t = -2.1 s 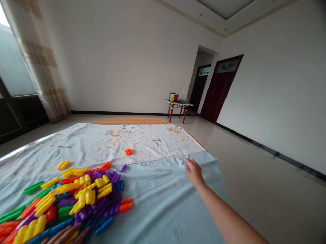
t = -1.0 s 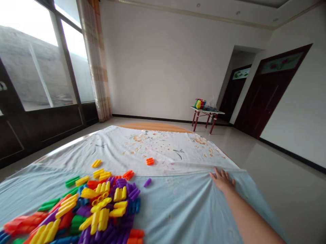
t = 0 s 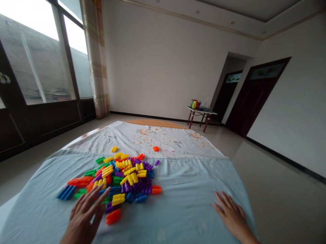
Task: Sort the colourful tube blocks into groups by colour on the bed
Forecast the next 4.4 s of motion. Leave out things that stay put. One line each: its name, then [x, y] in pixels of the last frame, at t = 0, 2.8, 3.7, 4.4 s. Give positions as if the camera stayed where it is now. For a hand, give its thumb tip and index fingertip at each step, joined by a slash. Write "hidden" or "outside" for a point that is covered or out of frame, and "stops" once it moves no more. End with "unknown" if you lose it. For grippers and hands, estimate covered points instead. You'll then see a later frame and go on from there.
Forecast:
pile of colourful tube blocks: [116, 180] [116, 179] [120, 189] [105, 191]
orange tube block: [156, 148] [159, 168] hidden hidden
left hand: [102, 209]/[108, 190] [159, 159]/[157, 155] [141, 170]/[140, 167] [150, 203]/[151, 197]
right hand: [215, 206]/[216, 195] [187, 205]/[183, 196] stops

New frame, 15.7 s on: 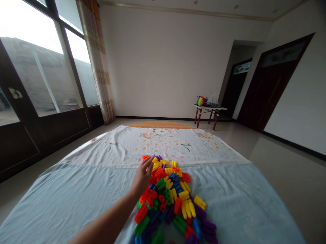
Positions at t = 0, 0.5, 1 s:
pile of colourful tube blocks: [171, 200] [165, 195] [167, 205]
left hand: [153, 164]/[155, 158] [162, 162]/[162, 165] [127, 206]/[132, 195]

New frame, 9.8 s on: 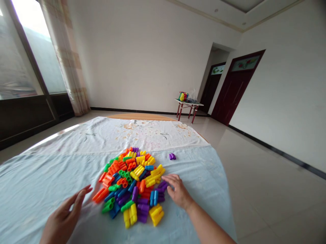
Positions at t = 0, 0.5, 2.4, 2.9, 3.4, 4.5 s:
blue tube block: [154, 198] [154, 198] [186, 186] [186, 182] [182, 179] [182, 179]
left hand: [89, 195]/[91, 190] [128, 222]/[134, 207] unknown
right hand: [169, 187]/[161, 177] [168, 192]/[160, 180] [187, 189]/[185, 179] [186, 187]/[186, 177] [182, 182]/[183, 175] [159, 229]/[152, 209]

